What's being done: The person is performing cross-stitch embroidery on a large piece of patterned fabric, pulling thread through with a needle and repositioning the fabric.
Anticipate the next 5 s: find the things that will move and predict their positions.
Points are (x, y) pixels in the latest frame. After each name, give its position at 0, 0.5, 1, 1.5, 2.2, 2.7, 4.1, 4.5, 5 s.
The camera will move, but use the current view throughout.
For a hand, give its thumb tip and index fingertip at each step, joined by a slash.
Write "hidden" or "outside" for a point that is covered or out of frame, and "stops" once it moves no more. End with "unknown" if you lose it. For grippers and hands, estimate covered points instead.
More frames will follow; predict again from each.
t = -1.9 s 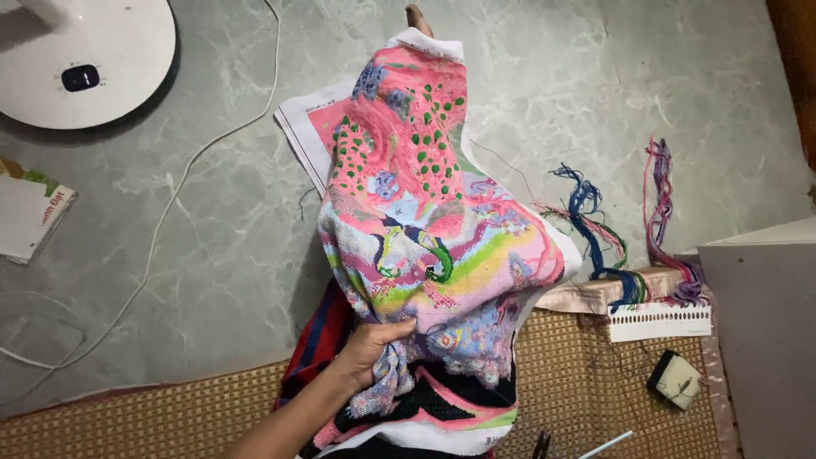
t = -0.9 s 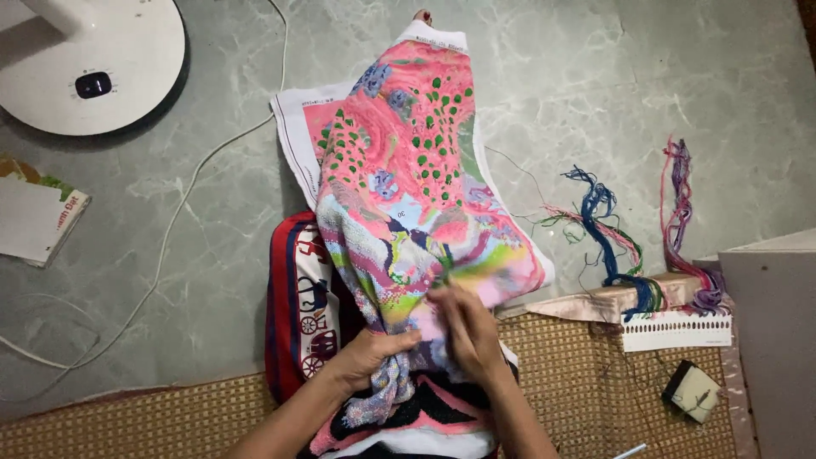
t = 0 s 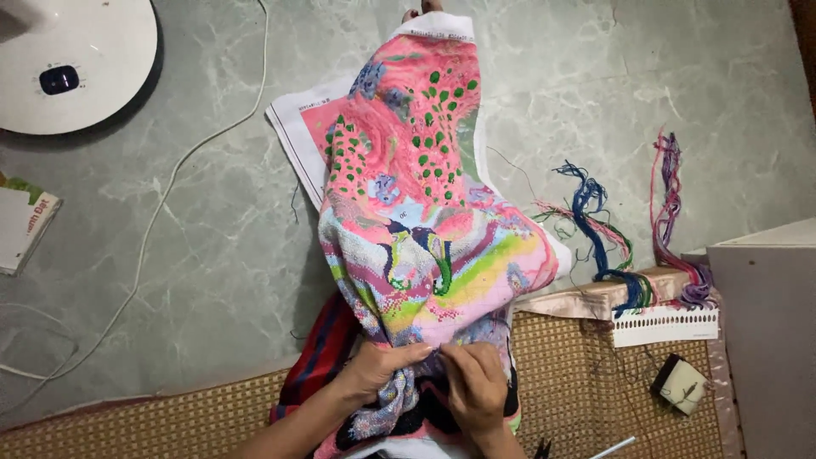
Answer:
needle with dark blue thread: (440, 349) (479, 359) (442, 354) stops
right hand: (443, 358)/(445, 344) (480, 367)/(477, 355) (458, 373)/(448, 351) (458, 373)/(448, 354) (460, 375)/(448, 353) (451, 355)/(449, 351) (460, 366)/(451, 350) (454, 370)/(444, 353) (453, 369)/(444, 354)

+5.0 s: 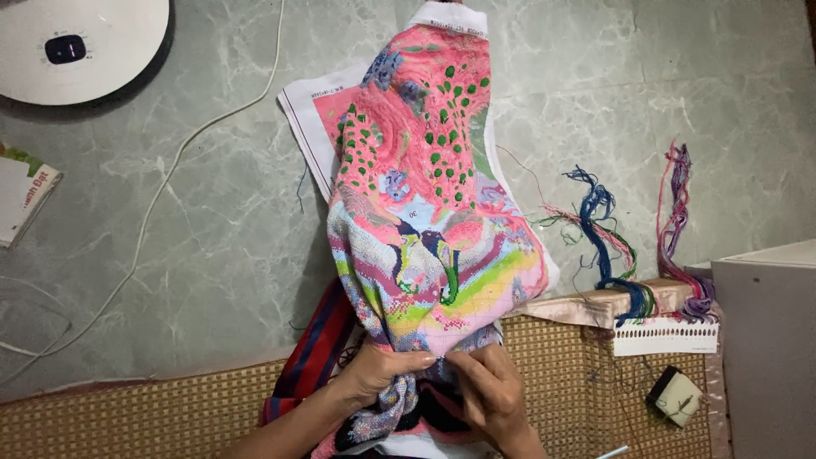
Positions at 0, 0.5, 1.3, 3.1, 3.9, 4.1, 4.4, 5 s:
needle with dark blue thread: (444, 356) (443, 356) (441, 355) (476, 338) (467, 324) (504, 304) (465, 318) (465, 322)
left hand: (428, 363)/(435, 324) (429, 364)/(435, 324) (427, 360)/(436, 324) (424, 347)/(431, 326) (429, 357)/(436, 338) stops
right hand: (457, 371)/(449, 356) (445, 371)/(445, 348) (454, 362)/(445, 354) (804, 275)/(800, 262) (463, 336)/(460, 340) (499, 309)/(501, 313) (448, 350)/(441, 333) (455, 353)/(448, 337)

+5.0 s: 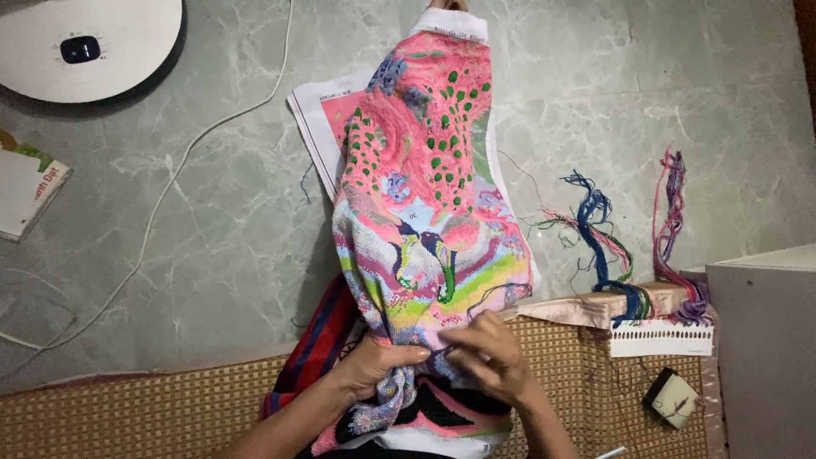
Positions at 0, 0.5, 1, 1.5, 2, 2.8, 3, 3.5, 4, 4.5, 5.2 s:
needle with dark blue thread: (459, 324) (445, 348) (448, 345) (474, 334) (473, 328) (449, 301) (457, 298) (469, 302) (482, 336) (445, 379) (481, 311)
right hand: (449, 354)/(442, 338) (449, 359)/(442, 348) (451, 348)/(449, 349) (478, 339)/(476, 338) (479, 333)/(479, 329) (451, 299)/(456, 299) (459, 296)/(465, 294) (469, 308)/(474, 304) (474, 361)/(474, 365) (442, 405)/(449, 402) (485, 312)/(488, 310)

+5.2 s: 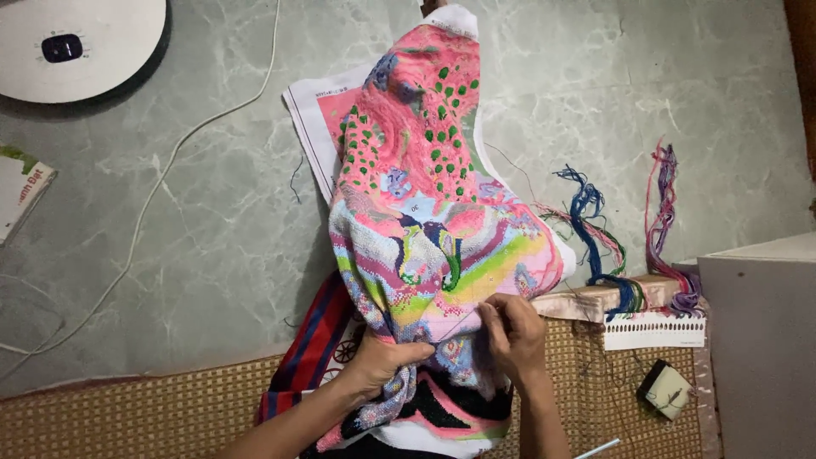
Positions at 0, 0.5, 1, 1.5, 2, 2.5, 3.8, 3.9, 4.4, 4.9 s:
needle with dark blue thread: (479, 306) (479, 325) (430, 381) (428, 381) (464, 315) (442, 338) stops
right hand: (483, 307)/(486, 305) (481, 326)/(483, 326) (424, 407)/(430, 408) (415, 406)/(420, 405) (491, 316)/(505, 296) (454, 360)/(446, 343) (443, 362)/(444, 342) (446, 360)/(444, 341) (451, 353)/(443, 340) (448, 352)/(441, 343)

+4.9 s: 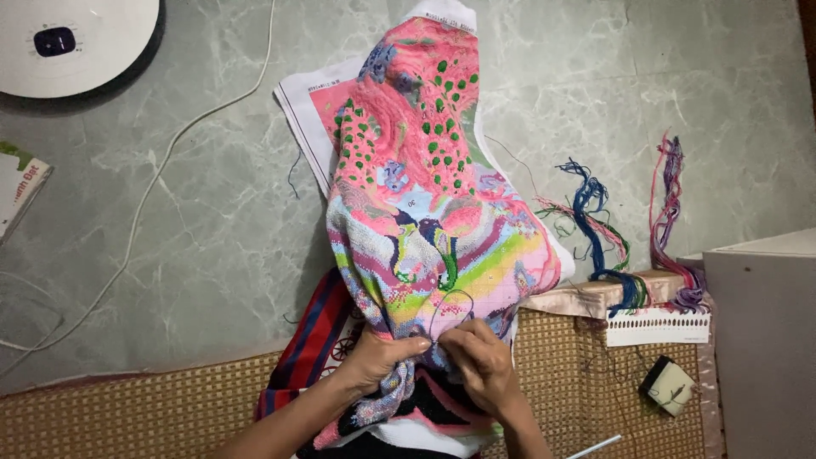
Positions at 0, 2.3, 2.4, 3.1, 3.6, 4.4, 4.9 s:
needle with dark blue thread: (439, 334) hidden hidden (458, 342) (443, 341) (466, 356) (482, 362)
left hand: (423, 347)/(428, 316) (421, 334)/(427, 304) (424, 343)/(429, 311) (424, 351)/(432, 322) (426, 349)/(430, 319) (429, 346)/(433, 314) (422, 308)/(425, 298)

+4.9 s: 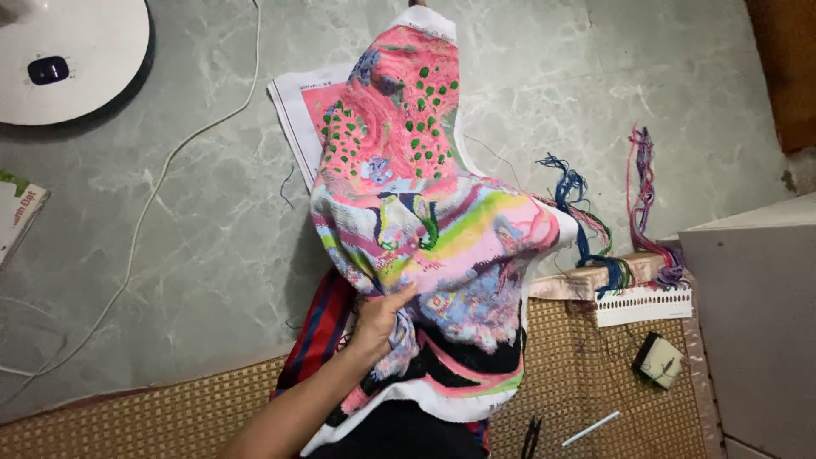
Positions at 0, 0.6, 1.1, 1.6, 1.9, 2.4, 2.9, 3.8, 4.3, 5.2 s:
needle with dark blue thread: (471, 336) (491, 342) (426, 314) (425, 313) (425, 312) stops
left hand: (412, 292)/(415, 284) (413, 323)/(418, 313) (414, 324)/(418, 293) (414, 324)/(417, 300) (414, 324)/(418, 300) (414, 324)/(415, 291) (413, 324)/(417, 294) (414, 323)/(414, 292) stops

